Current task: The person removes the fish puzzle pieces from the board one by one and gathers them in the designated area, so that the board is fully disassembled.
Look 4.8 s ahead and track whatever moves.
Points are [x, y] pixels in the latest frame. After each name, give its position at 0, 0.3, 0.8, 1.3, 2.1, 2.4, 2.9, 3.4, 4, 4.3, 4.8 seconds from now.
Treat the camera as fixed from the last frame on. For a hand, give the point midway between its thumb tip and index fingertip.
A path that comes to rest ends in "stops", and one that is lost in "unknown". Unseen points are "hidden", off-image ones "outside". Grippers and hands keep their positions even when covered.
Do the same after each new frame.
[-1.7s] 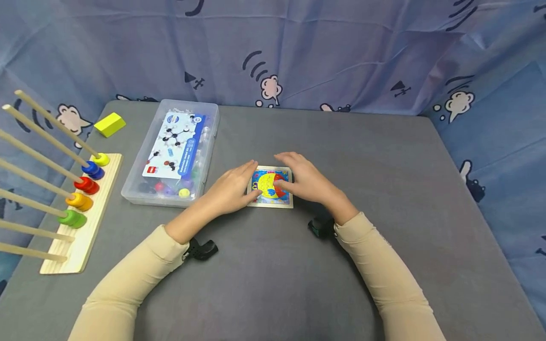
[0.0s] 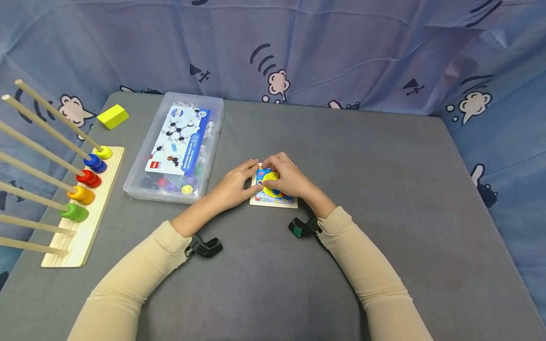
blue corner puzzle piece with yellow tab: [263, 173] [264, 172] [266, 172] [268, 172] [284, 164] [302, 162] [320, 164] [328, 164] stops
right hand: [271, 176] [272, 175] [273, 173] [274, 171] [293, 163] [312, 161] [331, 163] [339, 163] [339, 163] [340, 159] [340, 157]

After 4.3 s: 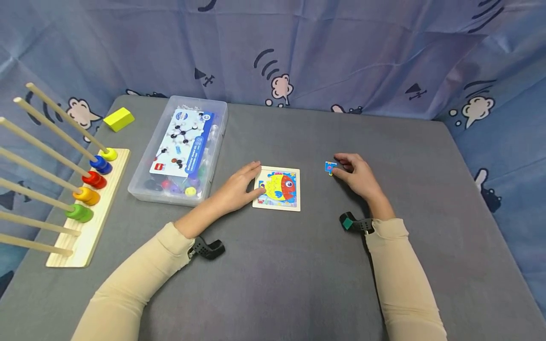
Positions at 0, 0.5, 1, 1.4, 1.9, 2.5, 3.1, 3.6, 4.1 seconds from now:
right hand: [343, 163] [343, 160] [330, 159] [307, 165] [285, 173] [279, 180] [279, 180] [280, 180] [286, 176]

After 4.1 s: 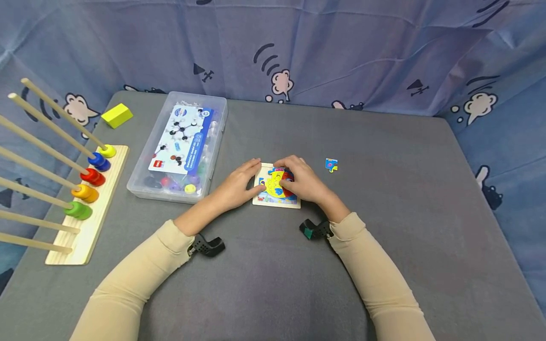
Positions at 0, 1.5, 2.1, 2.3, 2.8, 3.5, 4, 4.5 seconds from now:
yellow, red and blue edge puzzle piece: [277, 171] [283, 171] [319, 163] [331, 164] [353, 164] stops
right hand: [286, 174] [293, 170] [327, 162] [341, 162] [362, 164] stops

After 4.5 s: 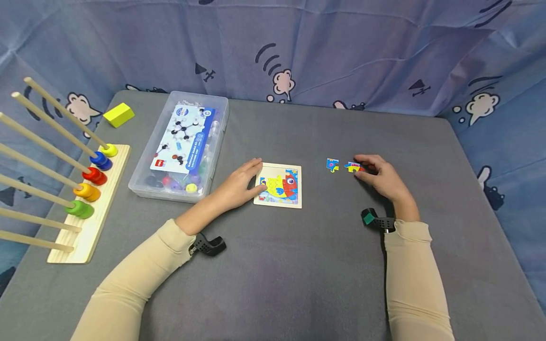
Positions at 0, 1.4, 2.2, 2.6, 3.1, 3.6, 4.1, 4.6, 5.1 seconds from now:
right hand: [364, 165] [334, 160] [297, 171] [296, 179] [297, 181] [297, 181] [299, 177] [299, 175] [301, 172]

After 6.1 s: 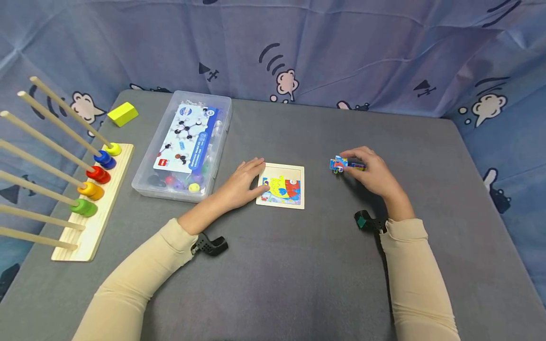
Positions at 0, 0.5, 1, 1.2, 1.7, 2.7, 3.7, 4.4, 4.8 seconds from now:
blue and red corner puzzle piece with fish eye: [340, 163] [367, 166] [376, 171] stops
right hand: [350, 162] [376, 165] [387, 170] [387, 171] [388, 169] [331, 166] [276, 184] stops

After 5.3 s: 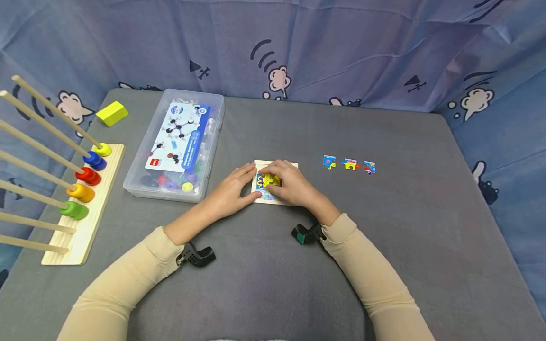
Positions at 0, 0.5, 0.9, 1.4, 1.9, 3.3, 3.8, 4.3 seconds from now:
yellow and blue fish tail puzzle piece: [266, 180] [278, 174] [307, 172] [330, 175] stops
right hand: [272, 180] [285, 175] [313, 172] [336, 174] [338, 177] [333, 175] [315, 176] [290, 178]

